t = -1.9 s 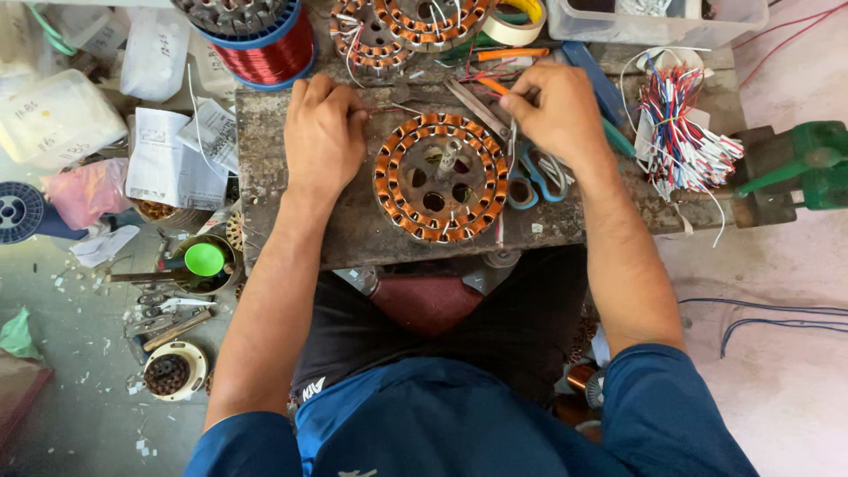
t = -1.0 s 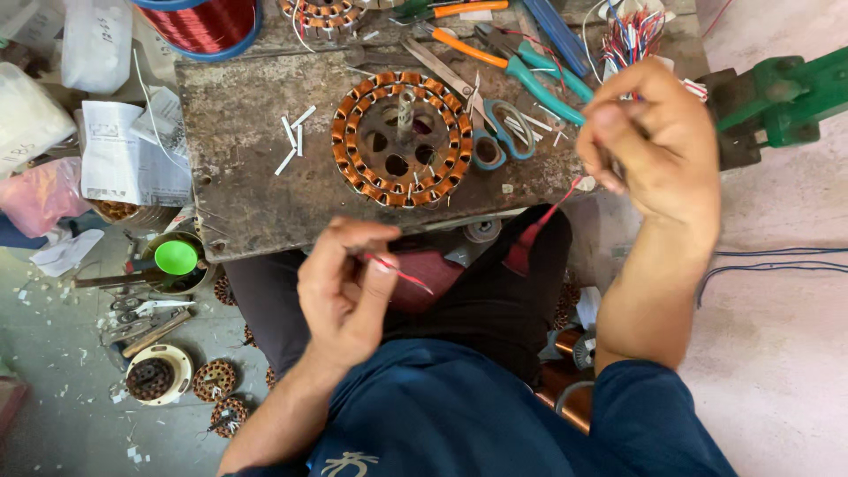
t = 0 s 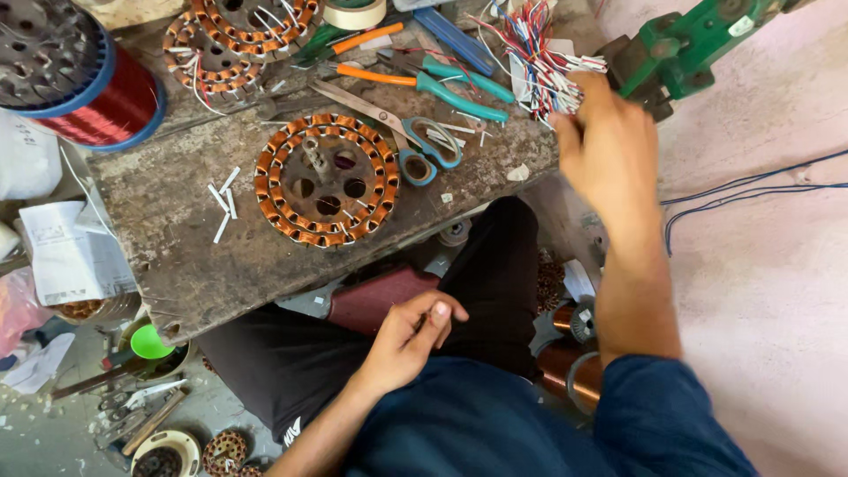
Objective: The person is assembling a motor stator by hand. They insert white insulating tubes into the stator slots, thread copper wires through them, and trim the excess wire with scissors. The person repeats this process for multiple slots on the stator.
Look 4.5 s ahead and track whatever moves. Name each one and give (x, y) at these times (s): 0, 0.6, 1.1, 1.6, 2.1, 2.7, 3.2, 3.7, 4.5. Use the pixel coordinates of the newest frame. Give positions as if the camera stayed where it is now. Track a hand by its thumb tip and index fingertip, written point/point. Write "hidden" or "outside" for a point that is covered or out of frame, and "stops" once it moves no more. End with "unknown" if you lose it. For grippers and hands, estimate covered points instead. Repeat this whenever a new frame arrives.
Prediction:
red lead wire: hidden hidden hidden (498, 268) (564, 263) (187, 199) (195, 213) stops
red lead wire: hidden (399, 326) (393, 323) (302, 342) outside outside (284, 391) (383, 332) (327, 359)
thin black lead wire: hidden hidden hidden (356, 306) (121, 306) hidden hidden (463, 288) (461, 266)
left hand: (448, 305)/(462, 316) (449, 309)/(447, 295) (435, 303)/(433, 298) (339, 303)/(336, 311) (63, 360)/(58, 369) (39, 385)/(33, 391) (325, 315)/(321, 307) (397, 325)/(396, 307) (430, 336)/(412, 310)
right hand: (553, 112)/(571, 74) (455, 311)/(455, 305) (445, 303)/(444, 299) (530, 264)/(523, 258) (579, 268)/(572, 247) (143, 208)/(128, 196) (345, 323)/(338, 307) (393, 345)/(393, 333) (418, 324)/(420, 320)

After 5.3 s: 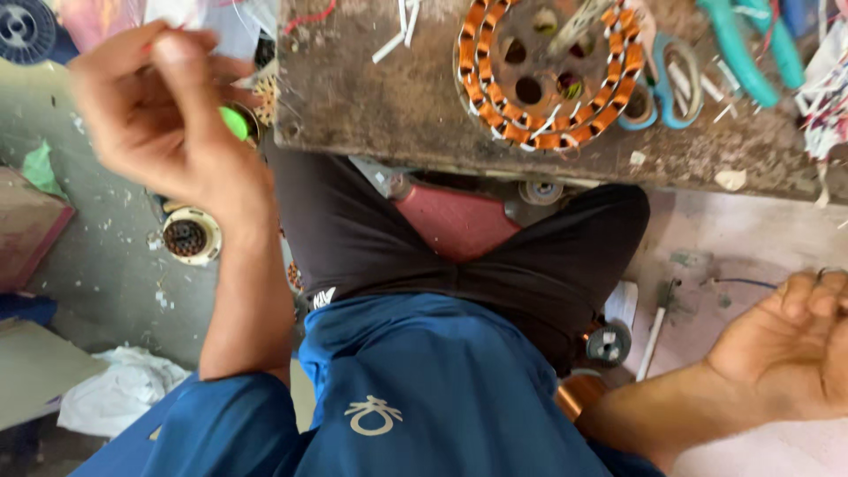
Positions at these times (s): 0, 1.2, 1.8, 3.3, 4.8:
red lead wire: (154, 45) outside stops
thin black lead wire: hidden (494, 269) (317, 55) (330, 69) (330, 69)
thin black lead wire: hidden hidden (557, 255) (495, 274) (486, 269)
left hand: (179, 42)/(177, 48) (471, 285)/(476, 268) (363, 57)/outside (458, 252)/(461, 248) (429, 234)/(432, 233)
right hand: outside/(847, 321) (533, 267)/(529, 261) (558, 278)/(567, 242) (538, 291)/(529, 277) (518, 289)/(521, 271)

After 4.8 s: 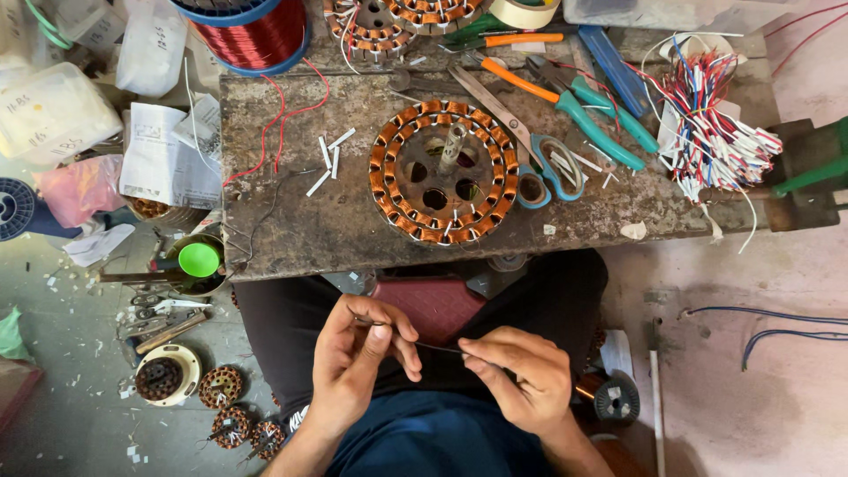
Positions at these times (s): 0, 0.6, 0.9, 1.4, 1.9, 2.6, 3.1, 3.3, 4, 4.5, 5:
thin black lead wire: (437, 347) (431, 329) (460, 315) (467, 297) (434, 281) (425, 272) (434, 235) (429, 217) (484, 206) (463, 209) (458, 209)
left hand: (383, 325)/(385, 323) (397, 321)/(379, 296) (457, 340)/(458, 307) (453, 313)/(461, 297) (427, 285)/(423, 277) (425, 276)/(423, 273) (428, 229)/(425, 236) (437, 215)/(422, 217) (486, 210)/(483, 201) (460, 221)/(455, 210) (463, 222)/(459, 214)
right hand: (470, 360)/(469, 343) (475, 329)/(467, 319) (469, 324)/(469, 319) (467, 298)/(480, 292) (461, 254)/(487, 222) (457, 270)/(459, 268) (481, 260)/(481, 255) (508, 222)/(514, 200) (504, 179)/(533, 168) (474, 215)/(481, 196) (464, 206)/(473, 197)

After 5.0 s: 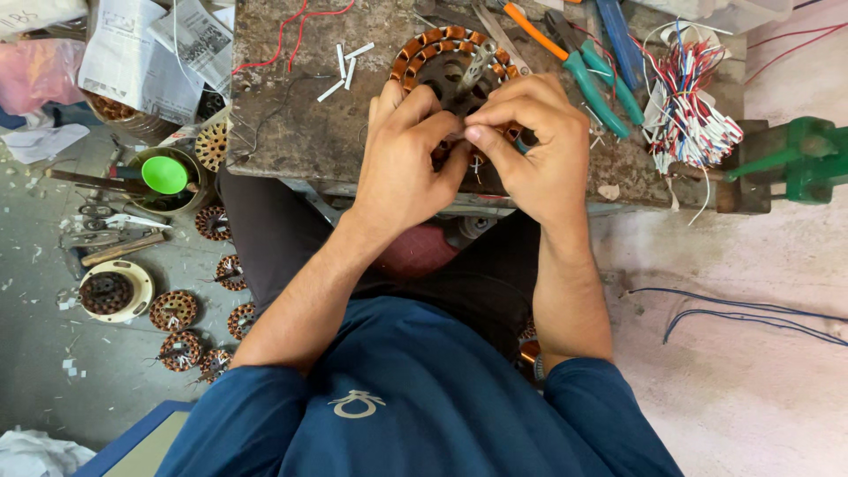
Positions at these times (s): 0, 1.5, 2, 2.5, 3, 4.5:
thin black lead wire: (461, 130) hidden hidden hidden hidden (501, 144)
left hand: (463, 147)/(461, 136) (588, 183)/(581, 189) (576, 222)/(578, 239) (568, 231)/(573, 246) (580, 403)/(591, 394) (492, 146)/(503, 131)
right hand: (468, 128)/(479, 117) (598, 267)/(602, 249) (583, 248)/(588, 237) (574, 243)/(576, 234) (573, 236)/(571, 231) (525, 159)/(508, 150)

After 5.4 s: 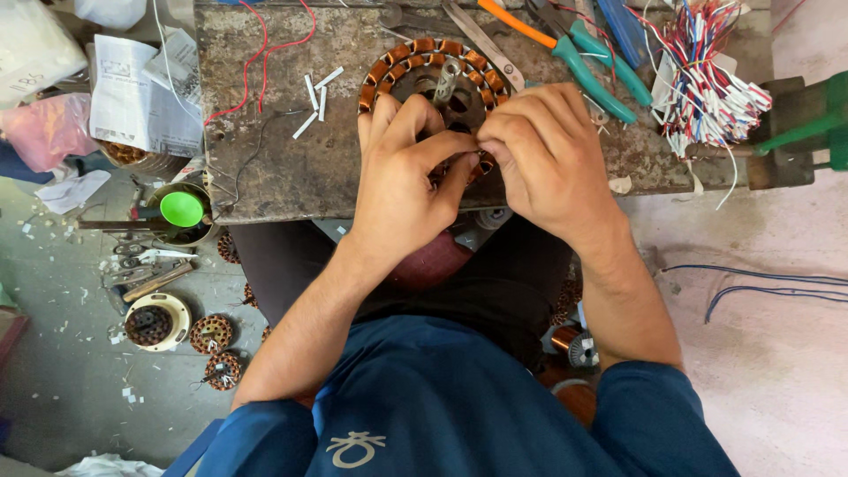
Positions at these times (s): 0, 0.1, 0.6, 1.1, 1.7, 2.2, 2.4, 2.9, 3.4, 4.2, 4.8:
thin black lead wire: (477, 146) (477, 146) (476, 147) (472, 152) (467, 222) (465, 226) (463, 228) (464, 226) (454, 224) (445, 218) (441, 217)
left hand: (471, 162)/(475, 147) (472, 161)/(476, 148) (467, 161)/(468, 150) (470, 159)/(467, 151) (463, 158)/(458, 147) (465, 162)/(464, 149) (463, 161)/(461, 150) (466, 161)/(459, 147) stops
right hand: (482, 142)/(489, 130) (479, 142)/(492, 131) (482, 140)/(492, 131) (477, 141)/(483, 128) (483, 166)/(481, 157) (501, 171)/(490, 158) (506, 170)/(488, 156) (489, 160)/(495, 154) (485, 175)/(488, 164) (478, 139)/(480, 128) (475, 136)/(479, 127)

